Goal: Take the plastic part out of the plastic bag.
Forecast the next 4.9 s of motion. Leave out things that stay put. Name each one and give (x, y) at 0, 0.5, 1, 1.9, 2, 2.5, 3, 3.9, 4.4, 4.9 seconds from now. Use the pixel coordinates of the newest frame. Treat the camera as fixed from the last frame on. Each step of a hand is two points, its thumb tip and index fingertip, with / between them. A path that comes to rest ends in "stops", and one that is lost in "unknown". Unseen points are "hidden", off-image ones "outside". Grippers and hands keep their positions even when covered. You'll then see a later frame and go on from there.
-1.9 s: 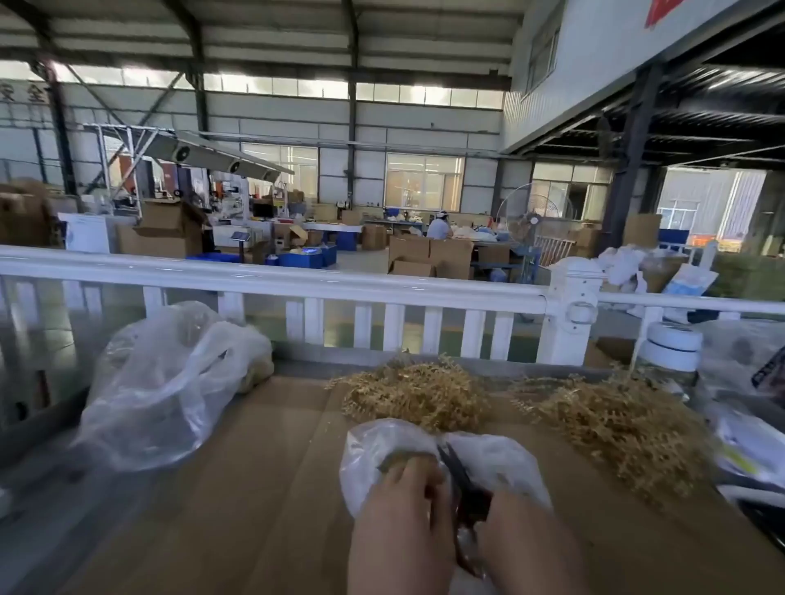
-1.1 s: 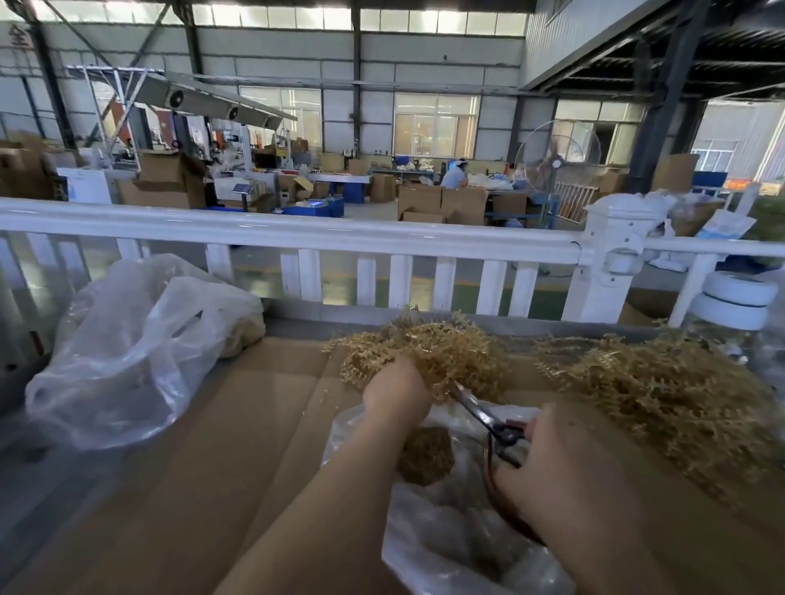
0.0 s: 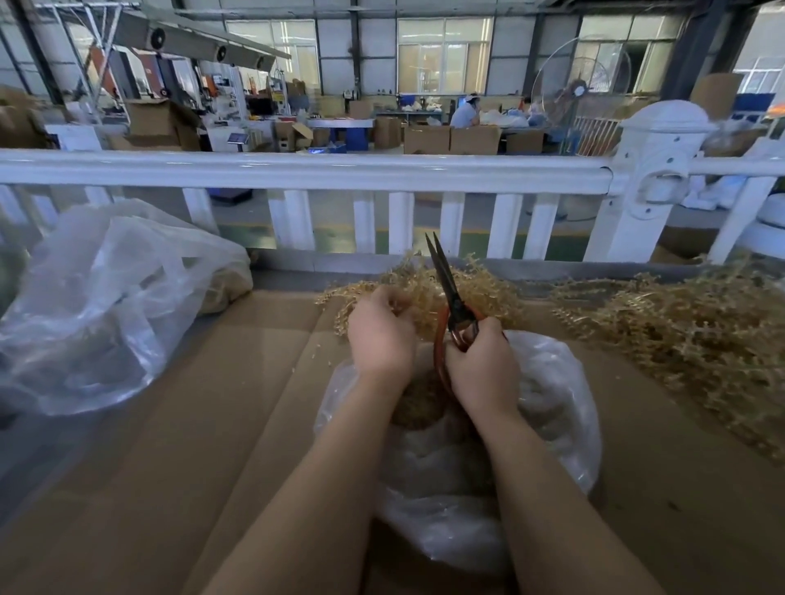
red-handled scissors: (459, 314) (485, 314) (529, 297) (520, 298) (531, 305) (542, 306) (493, 296) (521, 304) (456, 314) (522, 298)
golden branched plastic part: (411, 298) (447, 286) (456, 284) (430, 304) (427, 302) (441, 310) (433, 308) (403, 319) (412, 311) (411, 307)
left hand: (404, 307)/(409, 298) (433, 297)/(437, 303) (437, 316)/(445, 325) (444, 328)/(413, 311) (444, 341)/(416, 316) (411, 306)/(404, 310) (405, 300)/(397, 308) (345, 300)/(343, 309) (369, 292)/(373, 296) (366, 290)/(350, 268)
right hand: (448, 334)/(467, 335) (457, 313)/(449, 311) (485, 290)/(466, 293) (466, 305)/(473, 307) (476, 305)/(483, 312) (495, 290)/(495, 313) (433, 330)/(465, 321) (463, 318)/(478, 321) (413, 349)/(436, 335) (466, 321)/(488, 317)

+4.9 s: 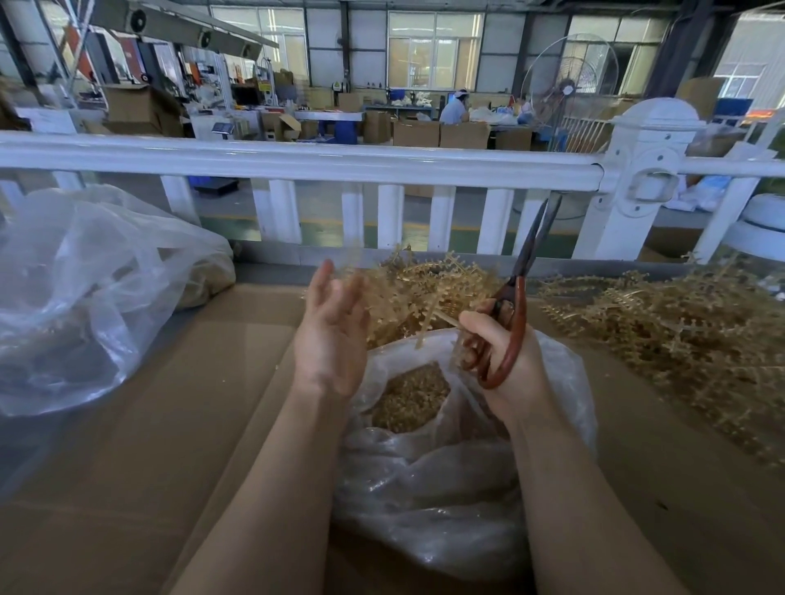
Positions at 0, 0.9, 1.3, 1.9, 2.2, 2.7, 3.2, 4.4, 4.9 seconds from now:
red-handled scissors: (512, 294) (500, 292) (504, 290) (516, 287) (519, 290) (517, 291) (511, 292) (522, 289) (528, 290)
golden branched plastic part: (399, 303) (429, 301) (413, 292) (413, 291) (413, 289) (284, 296) (267, 351) stops
left hand: (352, 285)/(335, 262) (437, 315)/(437, 313) (415, 300)/(410, 295) (418, 312)/(415, 295) (420, 318)/(417, 293) (305, 289)/(297, 286) (357, 299)/(330, 287) (450, 337)/(463, 324) (411, 294)/(407, 289)

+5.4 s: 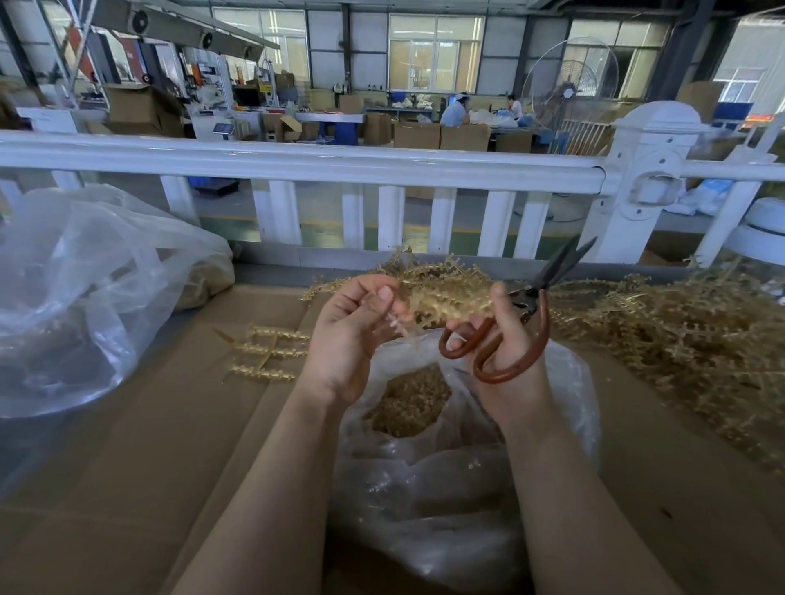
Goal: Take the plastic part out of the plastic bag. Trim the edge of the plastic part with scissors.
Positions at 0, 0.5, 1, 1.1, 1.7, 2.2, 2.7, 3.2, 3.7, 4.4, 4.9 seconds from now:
red-handled scissors: (529, 301) (528, 294) (526, 294) (522, 296) (535, 299) (516, 293) (482, 291) (435, 319) (428, 321) (426, 323) (428, 330)
golden branched plastic part: (439, 309) (439, 313) (437, 320) (436, 318) (443, 293) (444, 287) (394, 266) (369, 251) (376, 250) (371, 253) (371, 257)
left hand: (392, 294)/(395, 290) (443, 326)/(437, 310) (429, 305)/(425, 313) (430, 303)/(425, 304) (446, 308)/(434, 346) (446, 316)/(446, 314) (397, 291)/(396, 285) (385, 284)/(380, 274) (386, 288)/(384, 280) (383, 289)/(379, 280) (384, 297)/(381, 288)
right hand: (488, 289)/(472, 305) (457, 311)/(477, 304) (453, 308)/(476, 307) (451, 309)/(474, 310) (464, 305)/(488, 306) (449, 308)/(471, 306) (445, 298)/(452, 312) (404, 338)/(429, 333) (397, 347)/(422, 328) (398, 349)/(427, 343) (398, 353)/(430, 347)

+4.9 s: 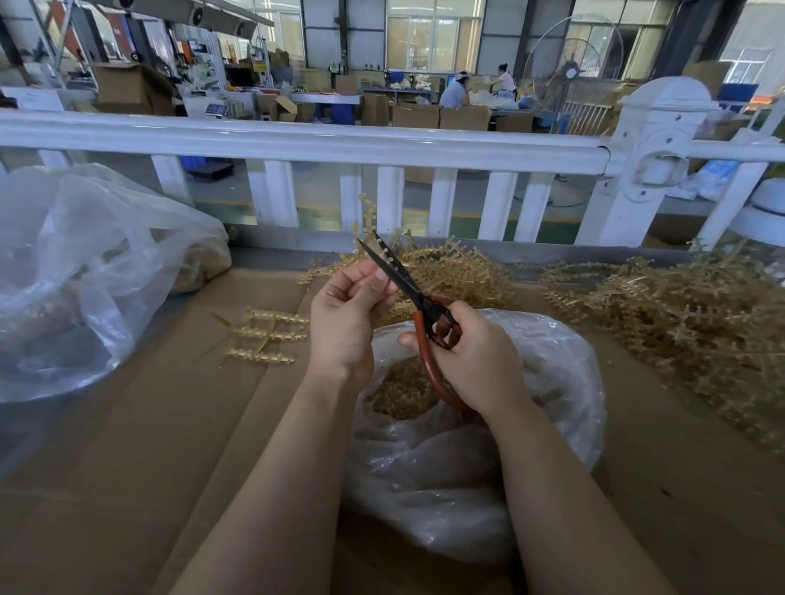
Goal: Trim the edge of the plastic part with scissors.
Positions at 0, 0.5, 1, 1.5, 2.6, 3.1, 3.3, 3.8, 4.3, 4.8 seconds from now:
red-handled scissors: (430, 312) (432, 310) (433, 300) (441, 312) (439, 334) (445, 337) (444, 336) (446, 333) (446, 333) (453, 327)
golden branched plastic part: (372, 237) (368, 238) (367, 230) (384, 265) (385, 271) (381, 269) (377, 268) (386, 271) (388, 273) (392, 274)
left hand: (385, 277)/(382, 268) (388, 277)/(390, 271) (390, 264)/(390, 262) (396, 285)/(406, 284) (393, 303)/(397, 306) (394, 306)/(398, 307) (394, 303)/(399, 305) (401, 306)/(405, 311) stops
right hand: (400, 334)/(432, 328) (400, 335)/(433, 330) (402, 324)/(438, 318) (408, 329)/(448, 337) (411, 356)/(444, 343) (418, 361)/(446, 336) (417, 359)/(446, 336) (418, 356)/(447, 331) (421, 355)/(448, 336) (423, 344)/(439, 331)

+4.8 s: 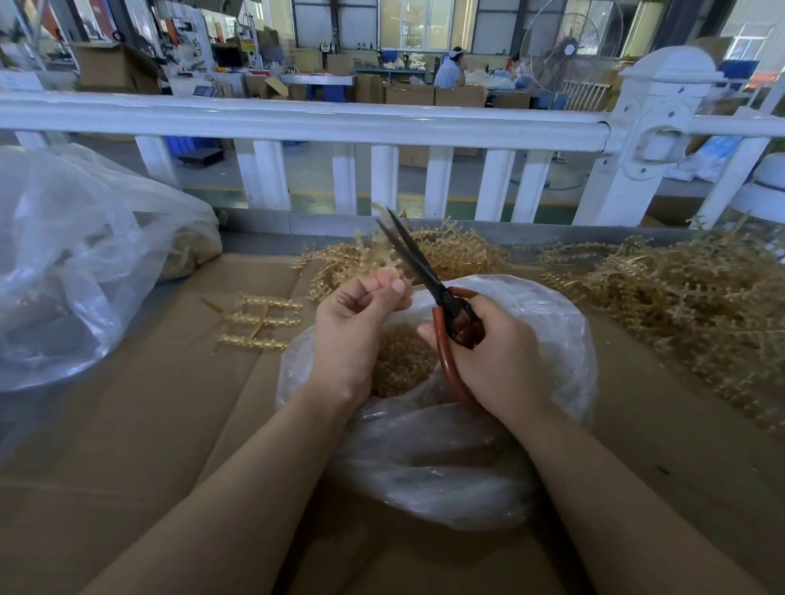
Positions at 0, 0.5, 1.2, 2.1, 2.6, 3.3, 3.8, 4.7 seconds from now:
red-handled scissors: (451, 307) (460, 295) (496, 276) (480, 284) (469, 297) (450, 313) (450, 316) (447, 321)
golden branched plastic part: (388, 253) (420, 270) (427, 269) (421, 287) (406, 319) (394, 311) (392, 312) (384, 308)
left hand: (400, 288)/(402, 292) (427, 315)/(430, 308) (427, 276)/(393, 242) (437, 296)/(426, 310) (419, 305)/(417, 321) (399, 292)/(398, 303) (395, 292)/(400, 304) (380, 295)/(397, 294)
right hand: (420, 324)/(437, 311) (427, 308)/(433, 305) (455, 307)/(454, 298) (439, 310)/(440, 305) (435, 316)/(450, 309) (426, 328)/(439, 296) (427, 338)/(441, 307) (423, 345)/(447, 323)

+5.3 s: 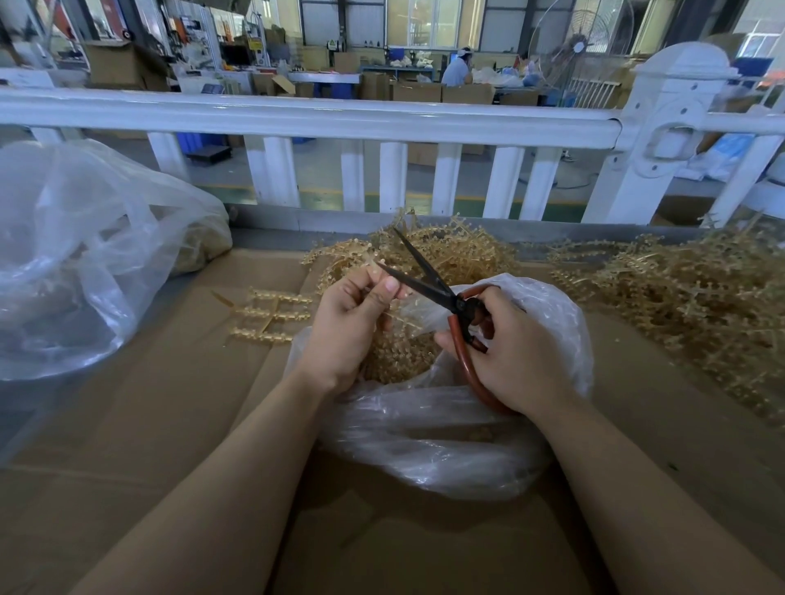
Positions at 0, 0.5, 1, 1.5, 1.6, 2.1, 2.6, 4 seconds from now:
left hand: (392, 283)/(402, 296) (398, 294)/(411, 295) (398, 293)/(403, 300) (402, 296)/(411, 296) (402, 295)/(411, 297) (399, 292)/(400, 288) (399, 282)/(412, 285) (397, 296)/(404, 286)

